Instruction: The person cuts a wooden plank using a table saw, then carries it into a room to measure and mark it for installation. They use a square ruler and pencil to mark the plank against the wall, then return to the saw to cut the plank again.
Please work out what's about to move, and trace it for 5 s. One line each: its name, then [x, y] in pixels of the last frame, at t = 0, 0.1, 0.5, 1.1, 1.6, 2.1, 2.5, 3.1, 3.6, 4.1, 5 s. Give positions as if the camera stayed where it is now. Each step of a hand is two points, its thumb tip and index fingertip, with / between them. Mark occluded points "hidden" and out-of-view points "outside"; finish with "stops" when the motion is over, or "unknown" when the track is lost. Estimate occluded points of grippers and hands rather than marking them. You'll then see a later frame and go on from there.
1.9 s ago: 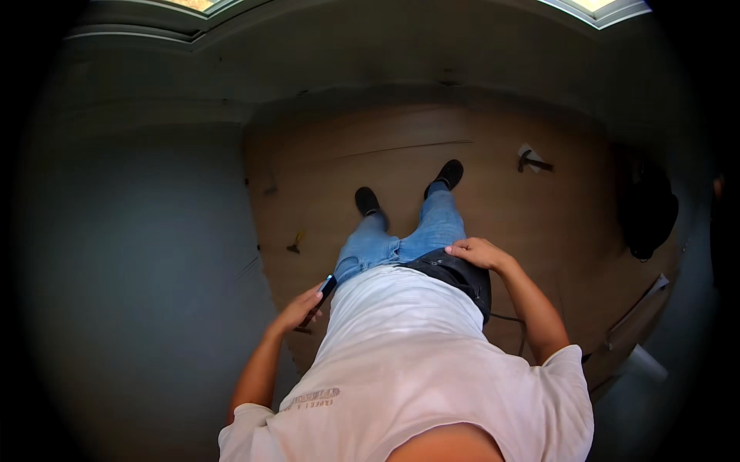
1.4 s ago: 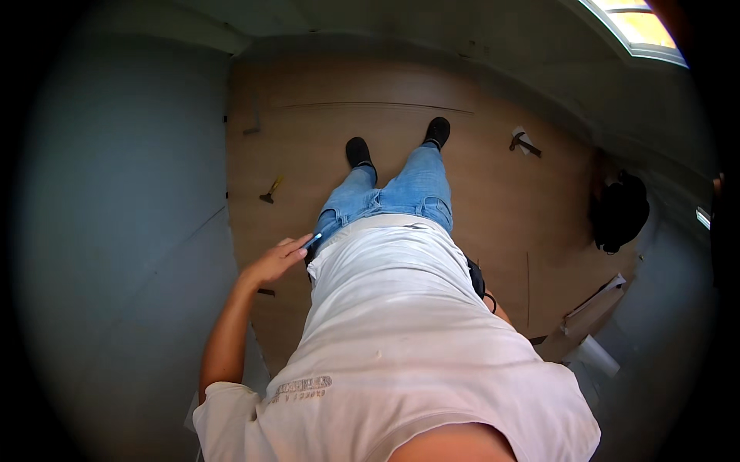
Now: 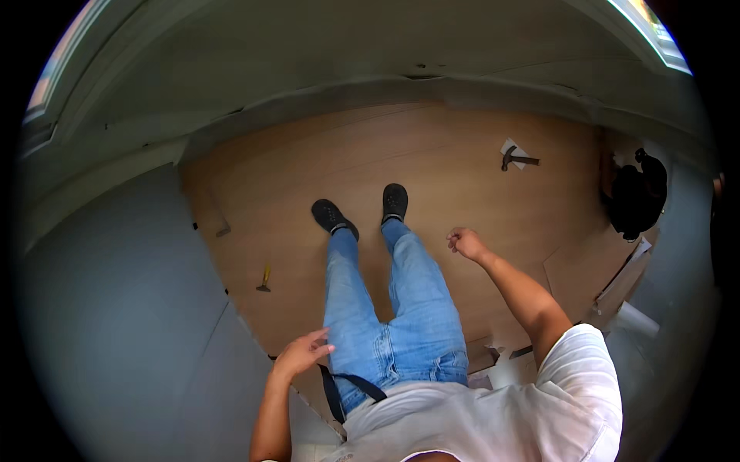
long light wood flooring plank: [326, 133] [326, 133] [282, 131] [311, 158] [434, 200] [510, 412] [448, 440] [433, 441] [453, 428] [489, 437] [517, 443]
left hand: [333, 340]/[322, 320] [327, 282]/[316, 272] [392, 265]/[391, 250] [407, 277]/[405, 265] [387, 292]/[384, 286] [330, 278]/[329, 278] [355, 259]/[354, 258] [477, 364]/[476, 357] [482, 339]/[476, 334] [550, 377]/[547, 375] [559, 376]/[557, 374]
right hand: [455, 238]/[450, 238] [435, 195]/[432, 193] [366, 108]/[364, 104] [368, 157]/[366, 153] [366, 210]/[369, 206] [473, 374]/[477, 369] [420, 418]/[421, 414] [402, 428]/[398, 427] [417, 431]/[411, 430] [465, 440]/[460, 440] [504, 438]/[501, 436]

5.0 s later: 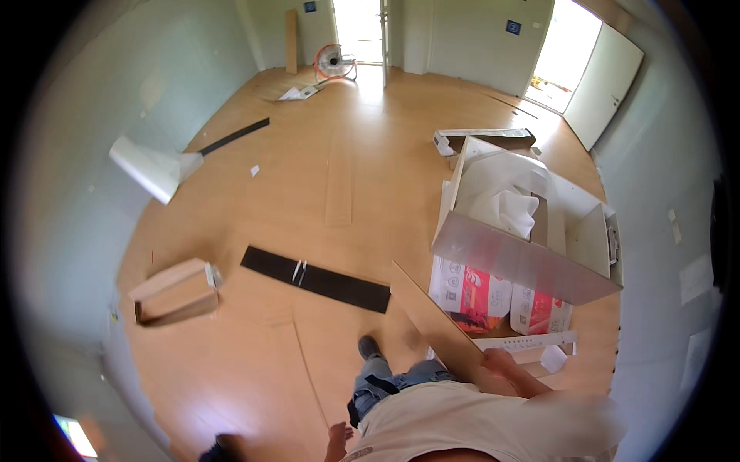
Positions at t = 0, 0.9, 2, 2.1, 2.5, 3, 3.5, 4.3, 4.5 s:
long light wood flooring plank: [460, 349] [441, 177] [451, 98] [453, 95] [470, 83] [497, 79] [530, 79] [565, 78] [569, 79]
left hand: [343, 419]/[347, 422] [322, 221]/[324, 224] [389, 80]/[388, 85] [392, 78]/[391, 83] [409, 81]/[407, 82] [475, 59]/[473, 61] [491, 69]/[490, 70] [534, 71]/[533, 73] [536, 70]/[533, 72]
right hand: [482, 362]/[484, 361] [453, 187]/[457, 193] [452, 98]/[454, 103] [454, 95]/[456, 100] [471, 82]/[472, 87] [494, 75]/[494, 78] [530, 76]/[531, 80] [569, 79]/[571, 81] [573, 80]/[575, 82]

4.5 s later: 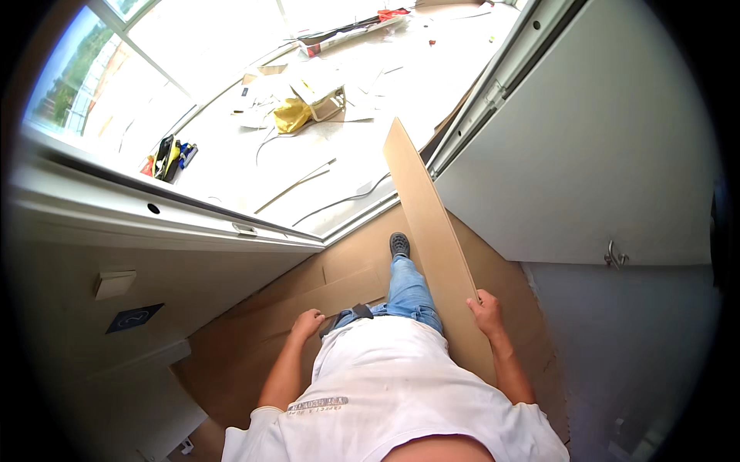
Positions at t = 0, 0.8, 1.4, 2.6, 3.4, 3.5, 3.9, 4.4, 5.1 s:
long light wood flooring plank: [451, 289] [373, 59] [296, 89] [263, 90] [251, 93] [254, 91] [256, 93] [288, 106] [285, 91]
left hand: [325, 315]/[321, 312] [384, 109]/[396, 122] [242, 128]/[239, 146] [195, 107]/[188, 118] [187, 114]/[181, 123] [188, 114]/[183, 123] [188, 118]/[184, 128] [195, 143]/[194, 150] [200, 160]/[197, 166]
right hand: [469, 301]/[477, 303] [385, 45]/[385, 49] [322, 84]/[324, 85] [302, 84]/[301, 90] [276, 140]/[277, 144] [277, 137]/[278, 140] [288, 105]/[289, 109] [340, 86]/[344, 89] [344, 81]/[349, 90]

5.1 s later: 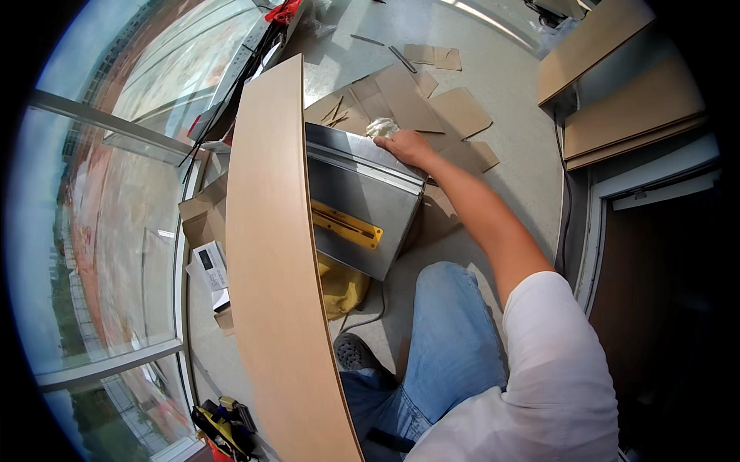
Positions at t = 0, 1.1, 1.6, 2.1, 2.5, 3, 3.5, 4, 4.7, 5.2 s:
long light wood flooring plank: [272, 243] [318, 230] [331, 211] [305, 168] [319, 136] [323, 81] [323, 57] [329, 60] [320, 64] [322, 73]
small silver table saw with yellow insert: [349, 202] [360, 168] stops
left hand: outside [275, 409]/[291, 410] [270, 384]/[286, 388] [265, 280]/[262, 298] [298, 213]/[278, 212] [308, 142]/[287, 159] [300, 108]/[286, 125] [302, 111]/[296, 123] [297, 109]/[294, 116] [300, 113]/[293, 123]
right hand: [377, 141]/[393, 148] [414, 293]/[409, 308] [366, 252]/[360, 267] [349, 246]/[341, 258] [349, 254]/[351, 257] [353, 169]/[369, 168] [360, 109]/[377, 116] [380, 97]/[391, 103] [354, 112]/[357, 110] [353, 115]/[357, 115]

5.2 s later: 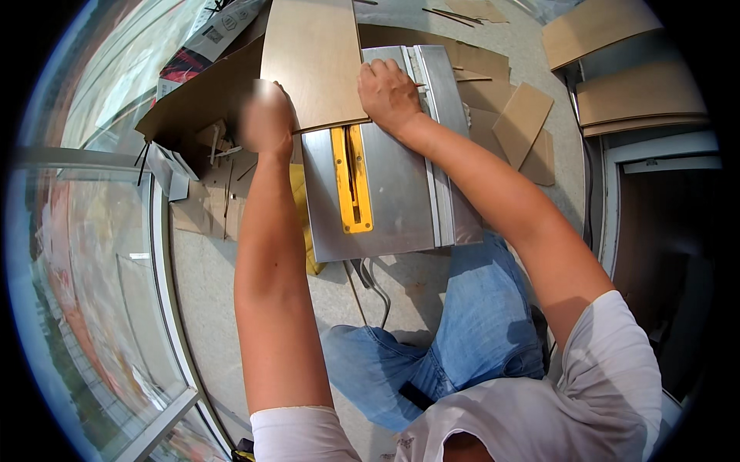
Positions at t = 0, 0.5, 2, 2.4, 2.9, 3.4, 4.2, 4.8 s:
long light wood flooring plank: [310, 23] [309, 22] [310, 30] [315, 29] [315, 41] [323, 63] [308, 112] [311, 142]
pencil: [420, 85] [418, 89] [420, 126] [421, 142] [423, 163] [430, 194] [420, 247] [422, 292]
left hand: [279, 84]/[269, 100] [273, 85]/[261, 97] [279, 125]/[272, 138] [275, 147]/[272, 155] [279, 169]/[273, 174] [283, 191]/[271, 201] [281, 239]/[277, 242] [290, 279]/[282, 275]
right hand: [364, 78]/[368, 78] [362, 82]/[368, 83] [369, 125]/[369, 119] [368, 145]/[369, 135] [374, 170]/[372, 156] [376, 200]/[375, 190] [372, 252]/[374, 238] [371, 299]/[378, 286]

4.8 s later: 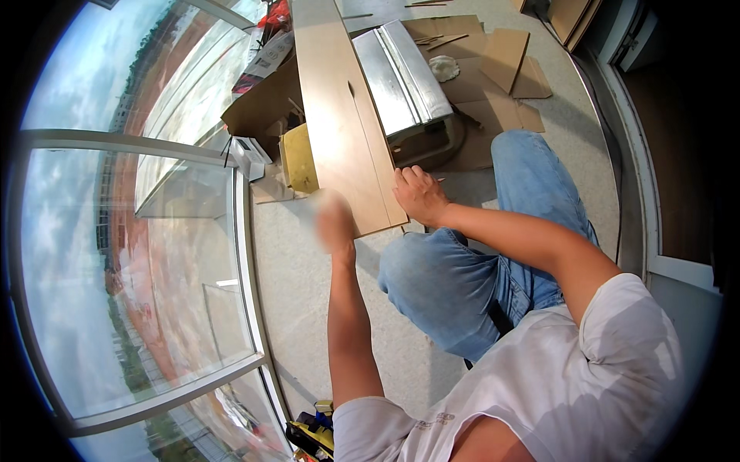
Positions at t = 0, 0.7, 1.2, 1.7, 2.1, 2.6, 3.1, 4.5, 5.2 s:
long light wood flooring plank: [333, 90] [340, 123] [341, 137] [344, 141] [350, 151] [351, 157] [351, 162] [357, 185] [363, 210]
left hand: [340, 204]/[335, 205] [345, 249]/[344, 262] [354, 277]/[351, 289] [342, 275]/[342, 291] [353, 287]/[352, 302] [358, 285]/[352, 296] [356, 255]/[338, 251] [354, 255]/[335, 250] [365, 305]/[348, 293]
right hand: [395, 190]/[400, 179] [452, 205]/[450, 200] [409, 179]/[414, 188] [382, 163]/[391, 168] [391, 181]/[403, 184] [397, 198]/[406, 200] [402, 220]/[414, 221] [398, 217]/[413, 225] [394, 197]/[408, 210]

